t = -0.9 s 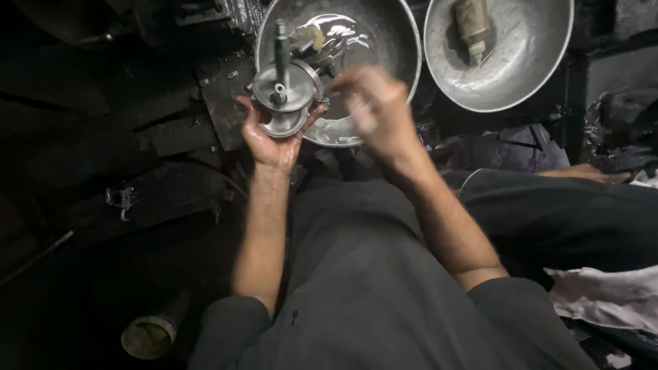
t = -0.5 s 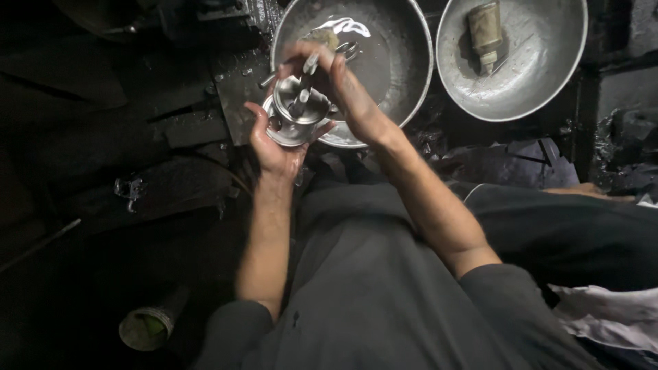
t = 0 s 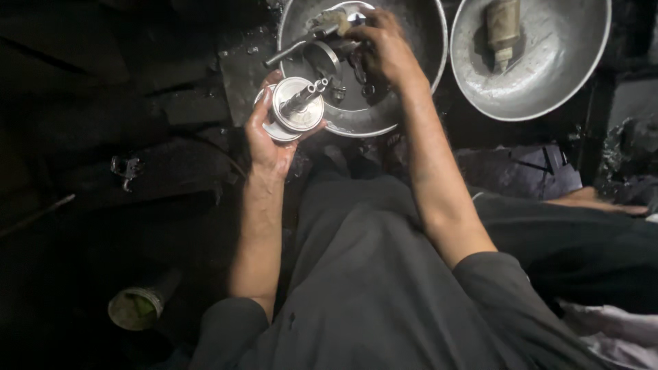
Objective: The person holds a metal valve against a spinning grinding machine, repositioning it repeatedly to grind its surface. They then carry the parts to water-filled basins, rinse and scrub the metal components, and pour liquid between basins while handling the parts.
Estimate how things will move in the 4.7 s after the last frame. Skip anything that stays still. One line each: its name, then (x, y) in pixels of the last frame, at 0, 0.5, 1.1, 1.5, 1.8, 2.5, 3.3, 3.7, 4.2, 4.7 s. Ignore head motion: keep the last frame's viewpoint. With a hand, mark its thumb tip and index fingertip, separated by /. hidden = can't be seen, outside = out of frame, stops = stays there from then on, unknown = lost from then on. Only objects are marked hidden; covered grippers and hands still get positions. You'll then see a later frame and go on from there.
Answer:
stack of metal discs with shafts: (293, 107) (301, 110) (325, 78) (309, 78) (272, 88) (267, 95) (295, 89) (285, 86) (265, 93) (260, 94)
metal disc with hollow shaft: (357, 26) (386, 18) (392, 23) (341, 50) (305, 71) (297, 79) (321, 74) (310, 72) (287, 71) (282, 71)
metal disc with long stepped shaft: (323, 57) (323, 57) hidden hidden hidden (360, 32) (378, 44) (343, 56) (310, 53) (304, 52)
small metal nuts and rings: (355, 90) (355, 90) (355, 90) (355, 90) (355, 90) (355, 90) (355, 90) (355, 90) (350, 94) (364, 121)
left hand: (265, 92)/(282, 74) (265, 91)/(287, 67) (285, 60)/(306, 37) (269, 61)/(294, 32) (231, 78)/(254, 50) (225, 79)/(248, 61) (263, 61)/(290, 53) (248, 61)/(283, 46) (221, 76)/(250, 55) (215, 76)/(246, 57)
right hand: (360, 54)/(349, 31) (384, 19)/(393, 9) (406, 25)/(412, 4) (363, 58)/(370, 45) (341, 74)/(347, 46) (368, 37)/(373, 25) (387, 39)/(403, 52) (379, 83)/(359, 71) (354, 92)/(356, 71) (343, 96)/(337, 80)

